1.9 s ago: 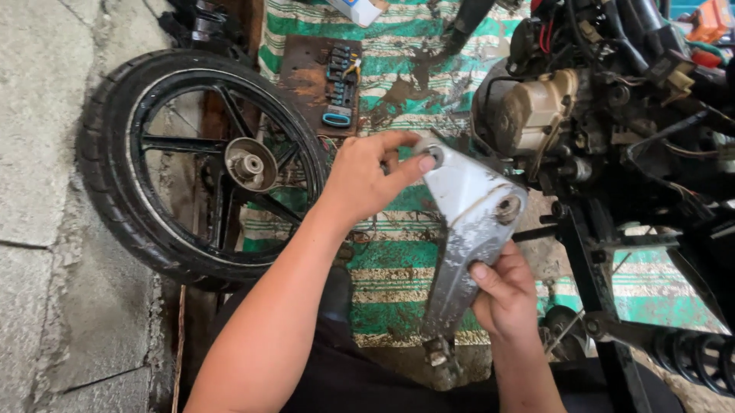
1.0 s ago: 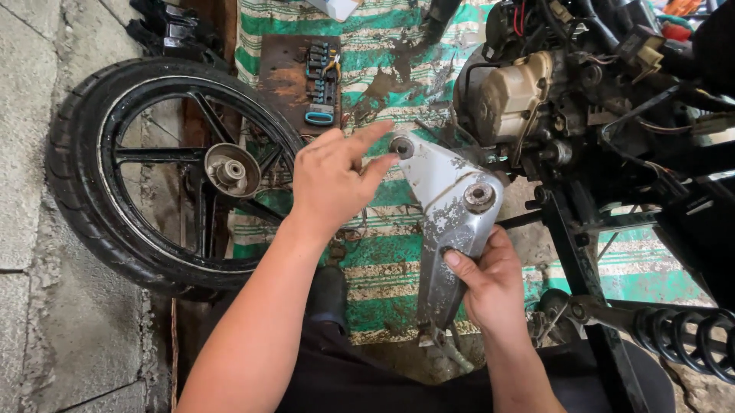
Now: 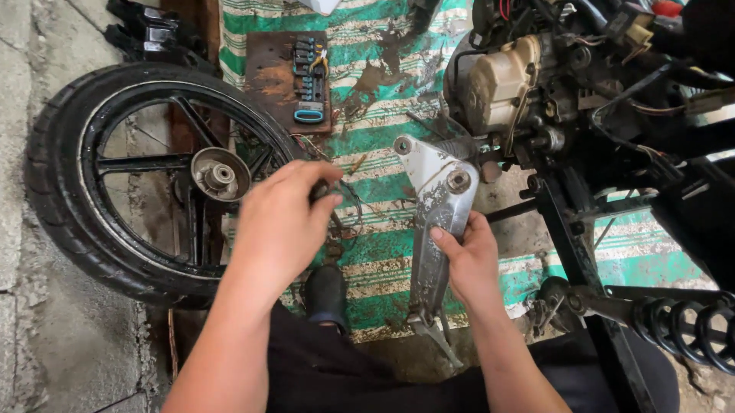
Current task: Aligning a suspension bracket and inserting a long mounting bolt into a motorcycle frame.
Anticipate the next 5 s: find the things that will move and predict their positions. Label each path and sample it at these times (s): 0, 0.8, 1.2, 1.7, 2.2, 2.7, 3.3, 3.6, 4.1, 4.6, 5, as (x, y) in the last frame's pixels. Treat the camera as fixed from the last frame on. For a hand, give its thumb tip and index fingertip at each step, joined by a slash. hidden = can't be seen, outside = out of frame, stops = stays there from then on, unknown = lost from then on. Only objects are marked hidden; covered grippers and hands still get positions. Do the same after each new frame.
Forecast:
silver metal footrest bracket: (438, 220) (433, 224) (433, 223) (438, 223) (441, 233) (445, 239) (449, 243) (447, 231) (450, 231) (509, 264) (512, 279)
long steel mounting bolt: (325, 197) (382, 193) (392, 193) (386, 193) (363, 207) (387, 196) (399, 195) (380, 183) (379, 187) (432, 194) (438, 204)
left hand: (329, 202)/(338, 180) (347, 223)/(332, 195) (362, 223)/(349, 196) (339, 218)/(337, 188) (280, 218)/(280, 220) (349, 183)/(341, 190) (377, 188)/(369, 188) (355, 171)/(333, 180) (337, 185)/(324, 188) (388, 188)/(374, 188) (399, 190)/(386, 194)
right hand: (431, 229)/(452, 214) (433, 231)/(443, 213) (432, 229)/(444, 211) (435, 230)/(451, 215) (429, 239)/(450, 224) (433, 232)/(457, 220) (438, 236)/(459, 223) (430, 220)/(449, 208) (432, 224)/(450, 213) (494, 239)/(517, 223) (507, 248)/(517, 235)

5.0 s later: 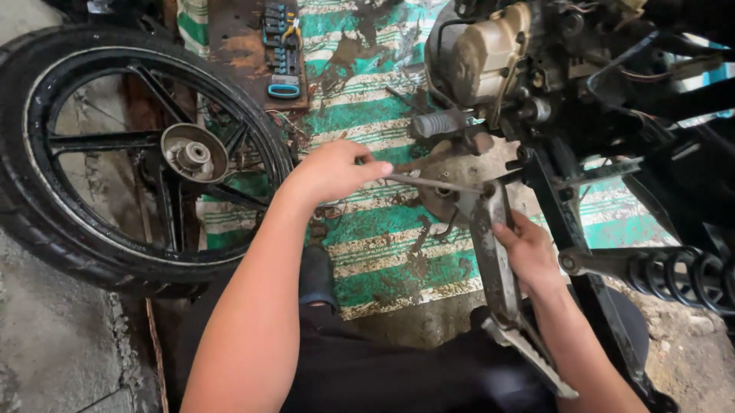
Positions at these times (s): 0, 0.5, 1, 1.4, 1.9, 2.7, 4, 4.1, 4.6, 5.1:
silver metal footrest bracket: (495, 255) (465, 261) (443, 282) (459, 272) (485, 261) (450, 283) (474, 269) (478, 266) (470, 261) (490, 254)
long steel mounting bolt: (425, 182) (391, 174) (375, 205) (376, 195) (406, 190) (380, 199) (398, 178) (401, 172) (401, 167) (333, 178)
left hand: (387, 169)/(372, 174) (354, 144)/(344, 152) (334, 178)/(324, 185) (337, 175)/(327, 180) (359, 187)/(351, 181) (349, 162)/(346, 165) (369, 152)/(368, 152) (371, 149)/(373, 148) (414, 186)/(413, 153) (331, 173)/(327, 163)
right hand: (491, 225)/(499, 212) (467, 229)/(466, 223) (444, 250)/(449, 247) (453, 240)/(462, 233) (487, 233)/(490, 223) (442, 250)/(440, 256) (481, 227)/(455, 244) (479, 231)/(456, 242) (471, 251)/(445, 249) (501, 282)/(468, 238)

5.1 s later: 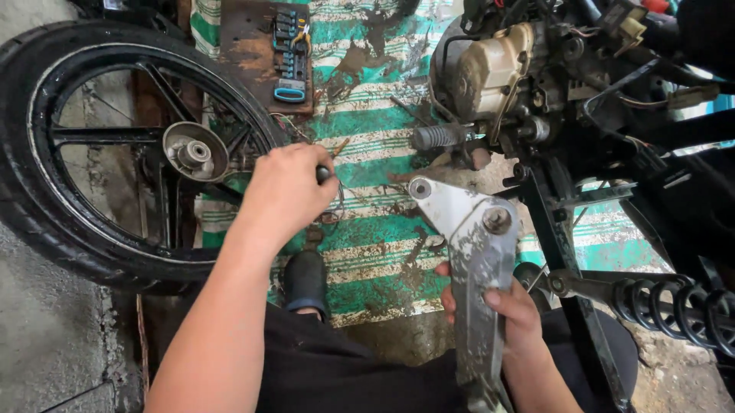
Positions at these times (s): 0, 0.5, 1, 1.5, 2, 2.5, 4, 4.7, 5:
silver metal footrest bracket: (480, 270) (495, 291) (488, 282) (482, 278) (482, 281) (482, 291) (463, 290) (458, 293) (462, 287)
long steel mounting bolt: (328, 187) (356, 203) (377, 206) (397, 209) (394, 221) (383, 227) hidden hidden hidden
left hand: (326, 182)/(323, 171) (344, 194)/(358, 185) (376, 191)/(386, 171) (411, 210)/(411, 188) (410, 215)/(408, 192) (405, 214)/(405, 204) (461, 222)/(442, 209) (459, 234)/(439, 203) (447, 210)/(431, 199)
right hand: (489, 298)/(460, 252) (512, 341)/(466, 281) (500, 323)/(465, 269) (492, 319)/(459, 270) (490, 325)/(458, 272) (486, 337)/(456, 281) (468, 313)/(437, 270) (466, 319)/(432, 274) (472, 315)/(434, 269)

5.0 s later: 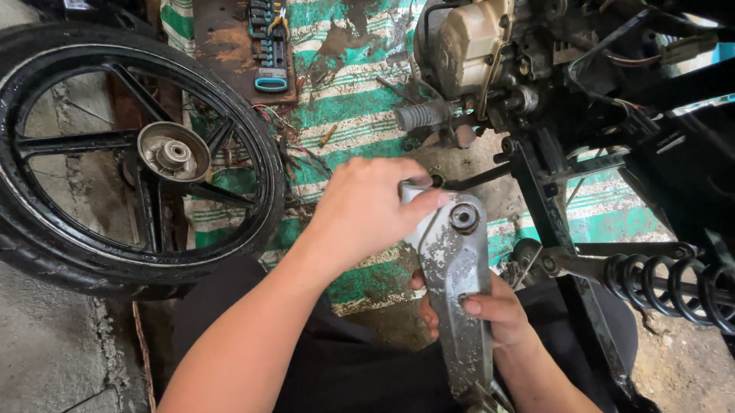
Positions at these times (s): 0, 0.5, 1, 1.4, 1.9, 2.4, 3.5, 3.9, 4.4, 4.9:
silver metal footrest bracket: (457, 279) (450, 281) (453, 282) (455, 282) (436, 287) (440, 282) (501, 259) (502, 255) (501, 247) (496, 248)
long steel mounting bolt: hidden hidden hidden hidden hidden hidden (436, 231) (447, 229) (432, 238) (361, 156)
left hand: (436, 199)/(420, 186) (447, 213)/(423, 183) (440, 213)/(437, 189) (443, 222)/(451, 210) (417, 232)/(415, 221) (420, 226)/(413, 219) (412, 200)/(409, 206) (416, 202)/(418, 205) (417, 191)/(414, 207) (309, 70)/(312, 94)
right hand: (469, 307)/(429, 259) (455, 309)/(425, 265) (457, 307)/(425, 265) (450, 305)/(428, 275) (431, 306)/(407, 277) (435, 300)/(415, 270) (497, 272)/(479, 258) (498, 269)/(484, 255) (497, 264)/(483, 248) (490, 247)/(485, 245)

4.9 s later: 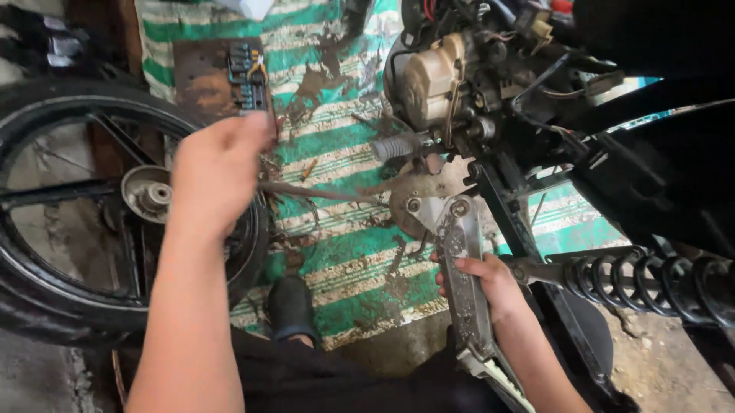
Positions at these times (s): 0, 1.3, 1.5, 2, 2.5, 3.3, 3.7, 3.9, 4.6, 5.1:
silver metal footrest bracket: (462, 262) (467, 267) (463, 266) (455, 267) (454, 263) (442, 248) stops
long steel mounting bolt: (316, 193) (383, 204) (383, 207) (385, 212) (393, 216) (377, 203) (380, 203) (381, 202) (385, 204) (387, 204)
left hand: (260, 117)/(268, 137) (282, 129)/(306, 165) (299, 137)/(321, 172) (317, 148)/(337, 177) (367, 195)/(357, 202) (327, 227)/(326, 218) (324, 230)/(325, 221) stops
right hand: (455, 261)/(452, 259) (455, 262)/(454, 262) (450, 264)/(451, 264) (441, 265)/(442, 267) (439, 263)/(440, 266) (429, 244)/(431, 248) (429, 244)/(430, 249) (431, 243)/(431, 253) (429, 247)/(432, 249) (426, 250)/(434, 250)

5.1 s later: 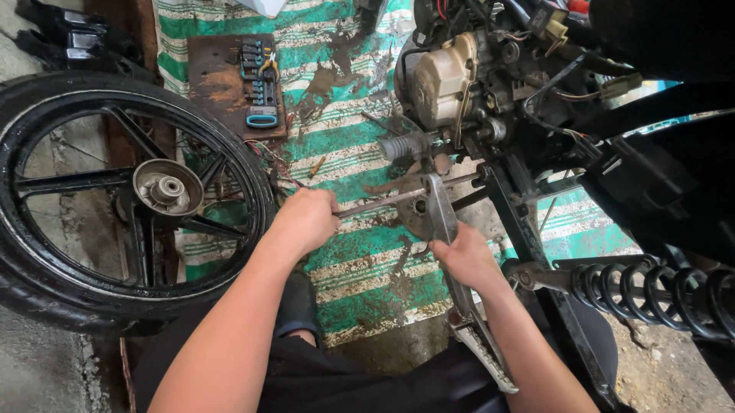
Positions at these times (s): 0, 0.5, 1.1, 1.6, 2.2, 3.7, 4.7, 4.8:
silver metal footrest bracket: (449, 243) (449, 244) (444, 243) (450, 246) (459, 243) (466, 239) (476, 237) (478, 236)
long steel mounting bolt: (396, 198) (396, 198) (396, 205) (387, 203) (391, 198) (397, 191) (411, 191) (413, 191)
left hand: (334, 225)/(333, 218) (331, 219)/(333, 215) (335, 235)/(337, 228) (321, 228)/(323, 223) (326, 223)/(328, 218) (347, 205)/(344, 206) (365, 209)/(359, 218) (369, 209)/(361, 215)
right hand: (432, 247)/(440, 249) (429, 247)/(436, 249) (428, 249)/(436, 249) (437, 244)/(438, 253) (449, 242)/(447, 243) (453, 236)/(458, 242) (461, 280)/(470, 281) (458, 283)/(472, 275)

